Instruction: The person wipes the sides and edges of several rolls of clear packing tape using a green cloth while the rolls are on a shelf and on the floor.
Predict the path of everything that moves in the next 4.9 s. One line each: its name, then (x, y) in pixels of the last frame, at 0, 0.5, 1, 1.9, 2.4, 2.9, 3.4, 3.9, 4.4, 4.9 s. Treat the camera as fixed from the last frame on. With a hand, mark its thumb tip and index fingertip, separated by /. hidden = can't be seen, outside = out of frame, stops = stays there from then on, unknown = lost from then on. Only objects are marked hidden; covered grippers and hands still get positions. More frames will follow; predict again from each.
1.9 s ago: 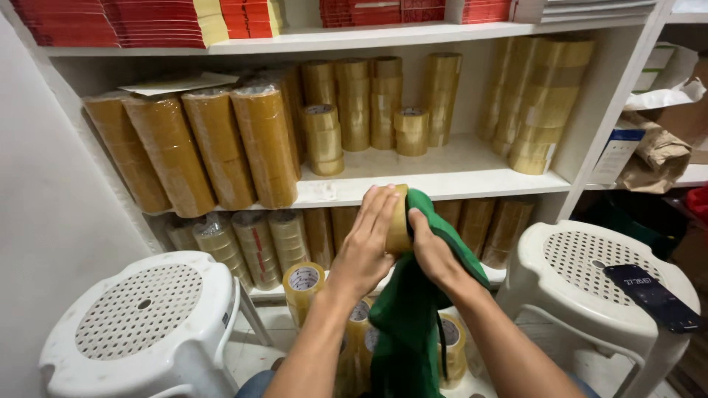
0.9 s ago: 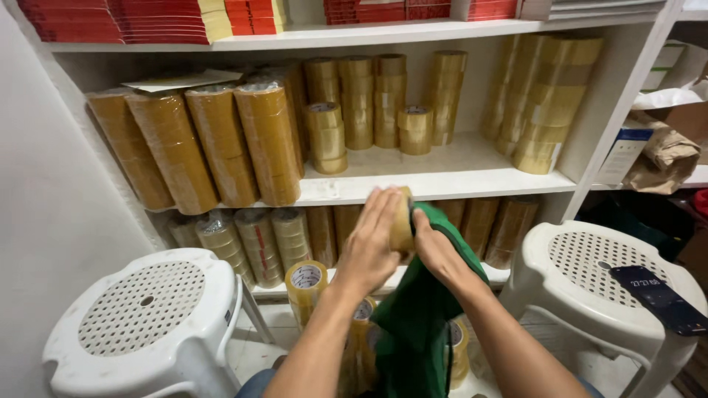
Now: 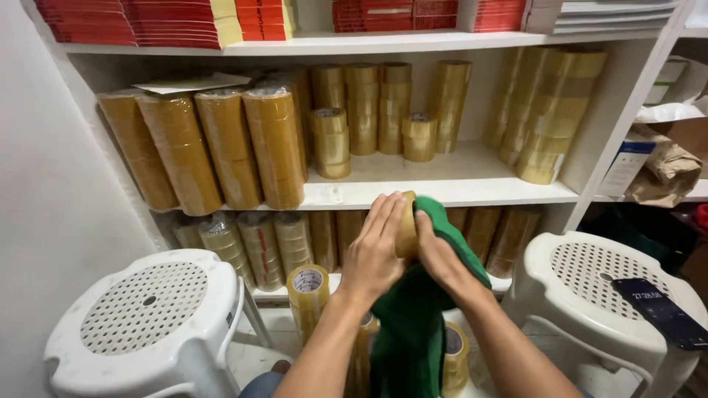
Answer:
roll of clear packing tape: (405, 226) (407, 222) (366, 212) (377, 208) (384, 210) (379, 213) (381, 218) (383, 215) (398, 216) (389, 218)
green cloth: (416, 298) (418, 297) (404, 296) (409, 292) (416, 293) (412, 291) (413, 291) (414, 288) (425, 287) (417, 292)
left hand: (398, 263)/(406, 206) (411, 257)/(405, 203) (393, 220)/(345, 201) (383, 209)/(358, 214) (400, 210)/(376, 206) (388, 205)/(364, 207) (397, 220)/(362, 211) (403, 223)/(369, 205) (390, 221)/(391, 212) (391, 221)/(394, 221)
right hand: (409, 210)/(428, 225) (417, 211)/(436, 228) (395, 238)/(407, 242) (408, 232)/(403, 223) (424, 228)/(416, 195) (411, 217)/(410, 214) (420, 225)/(411, 204) (405, 218)/(418, 233) (424, 208)/(440, 228) (399, 240)/(412, 234)

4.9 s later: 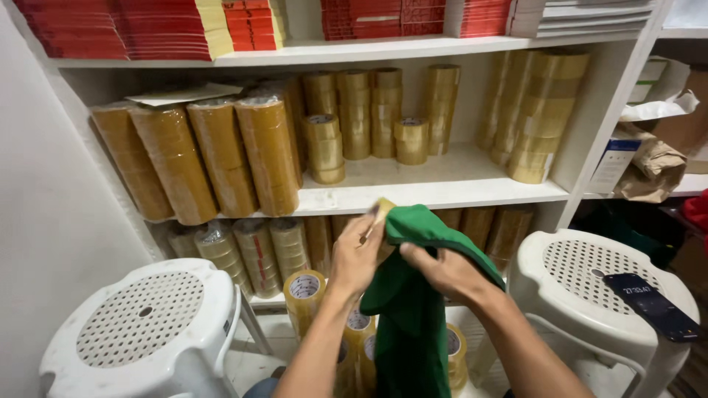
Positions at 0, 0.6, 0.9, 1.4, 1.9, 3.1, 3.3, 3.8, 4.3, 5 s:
roll of clear packing tape: (382, 224) (372, 226) (369, 227) (365, 228) (377, 235) (375, 236) (381, 237) (386, 248) (369, 242) (375, 240)
green cloth: (412, 296) (397, 306) (394, 310) (391, 314) (391, 316) (389, 316) (392, 315) (406, 321) (393, 322) (392, 321)
left hand: (384, 227)/(387, 227) (360, 216)/(371, 243) (351, 219)/(367, 240) (352, 221)/(359, 240) (363, 224)/(368, 248) (357, 225)/(369, 252) (356, 234)/(367, 252) (366, 224)/(385, 249) (341, 224)/(360, 248) (344, 226)/(357, 249)
right hand: (392, 246)/(405, 239) (410, 273)/(379, 248) (401, 278)/(367, 244) (402, 267)/(373, 234) (406, 263)/(389, 220) (398, 260)/(387, 214) (397, 255)/(390, 212) (403, 259)/(390, 222) (391, 269)/(376, 231) (388, 270)/(391, 227)

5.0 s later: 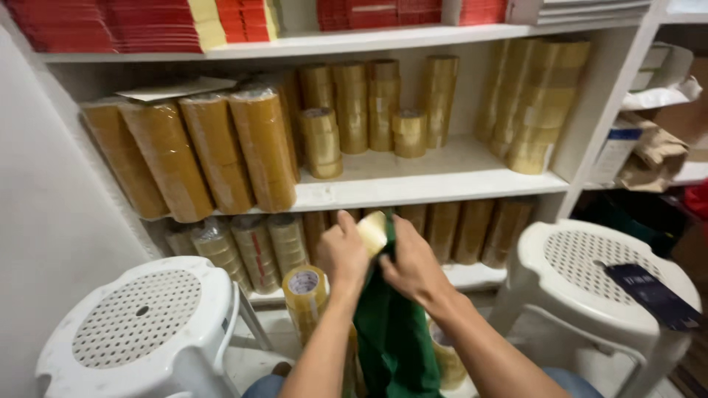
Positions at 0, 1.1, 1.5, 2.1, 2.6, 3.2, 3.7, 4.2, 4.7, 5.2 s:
left hand: (341, 220)/(355, 242) (350, 219)/(364, 243) (344, 220)/(357, 242) (340, 219)/(353, 240) (362, 220)/(376, 243) (348, 226)/(364, 246) (357, 235)/(360, 238) (338, 217)/(360, 239) (342, 217)/(355, 243) (353, 216)/(365, 247)
right hand: (386, 263)/(389, 220) (391, 262)/(384, 220) (389, 259)/(383, 220) (386, 273)/(377, 227) (403, 245)/(400, 234) (383, 266)/(379, 231) (386, 265)/(384, 227) (389, 265)/(381, 228) (390, 278)/(367, 242) (388, 263)/(384, 222)

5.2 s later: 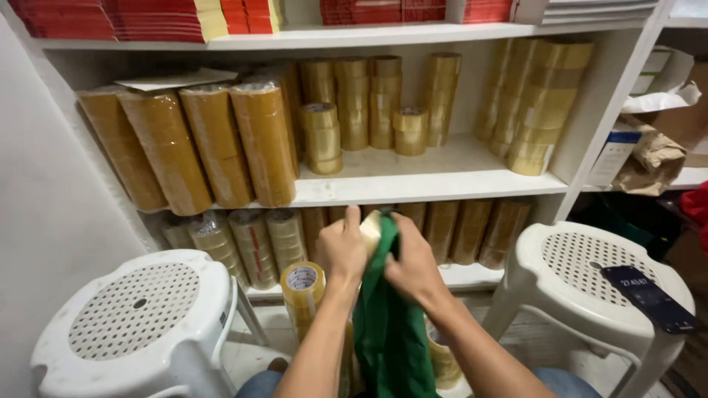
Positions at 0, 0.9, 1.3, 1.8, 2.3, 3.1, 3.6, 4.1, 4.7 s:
green cloth: (388, 312) (391, 311) (390, 311) (390, 315) (398, 307) (392, 314) (396, 312) (400, 320) (396, 317)
left hand: (355, 212)/(367, 243) (339, 216)/(359, 240) (344, 217)/(361, 241) (346, 215)/(353, 237) (352, 209)/(370, 226) (339, 217)/(357, 237) (344, 221)/(359, 238) (356, 216)/(378, 240) (357, 223)/(373, 244)
right hand: (389, 259)/(387, 218) (390, 264)/(378, 225) (388, 270)/(377, 228) (381, 268)/(362, 227) (409, 236)/(402, 217) (390, 268)/(368, 222) (392, 254)/(386, 214) (403, 247)/(379, 220) (383, 262)/(366, 228)

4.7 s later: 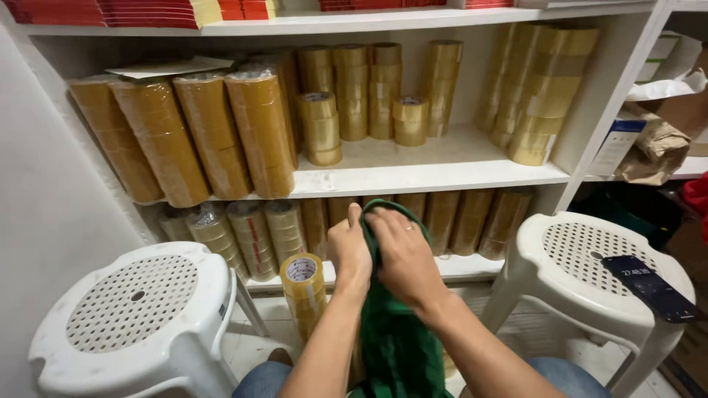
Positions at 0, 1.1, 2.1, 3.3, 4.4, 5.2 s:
roll of clear packing tape: hidden hidden (380, 223) (371, 224) (364, 224) (372, 226)
left hand: (356, 215)/(373, 236) (347, 209)/(366, 233) (354, 209)/(373, 231) (354, 210)/(368, 236) (340, 210)/(355, 228) (347, 212)/(365, 230)
right hand: (383, 255)/(365, 220) (393, 254)/(363, 227) (402, 244)/(400, 210) (393, 249)/(383, 210) (389, 261)/(371, 218) (394, 254)/(384, 209)

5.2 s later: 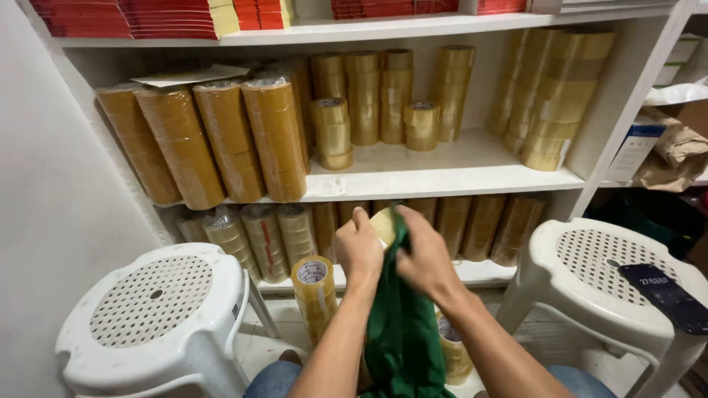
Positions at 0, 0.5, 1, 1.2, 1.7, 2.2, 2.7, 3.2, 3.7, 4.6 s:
roll of clear packing tape: (383, 229) (387, 229) (391, 228) (393, 228) (390, 229) (388, 229) (385, 230) (388, 229) (398, 223) hidden
left hand: (358, 215)/(375, 233) (356, 217)/(371, 232) (361, 217)/(373, 235) (368, 214)/(390, 234) (362, 218)/(381, 240) (365, 216)/(380, 239) (364, 217)/(380, 243) (363, 216)/(380, 240) (371, 210)/(386, 231) (365, 220)/(376, 241)
right hand: (404, 257)/(395, 213) (385, 272)/(370, 227) (398, 262)/(377, 223) (411, 246)/(411, 212) (407, 261)/(374, 226) (406, 268)/(382, 222) (407, 253)/(396, 214) (413, 250)/(406, 214) (413, 244)/(404, 222) (400, 260)/(379, 224)

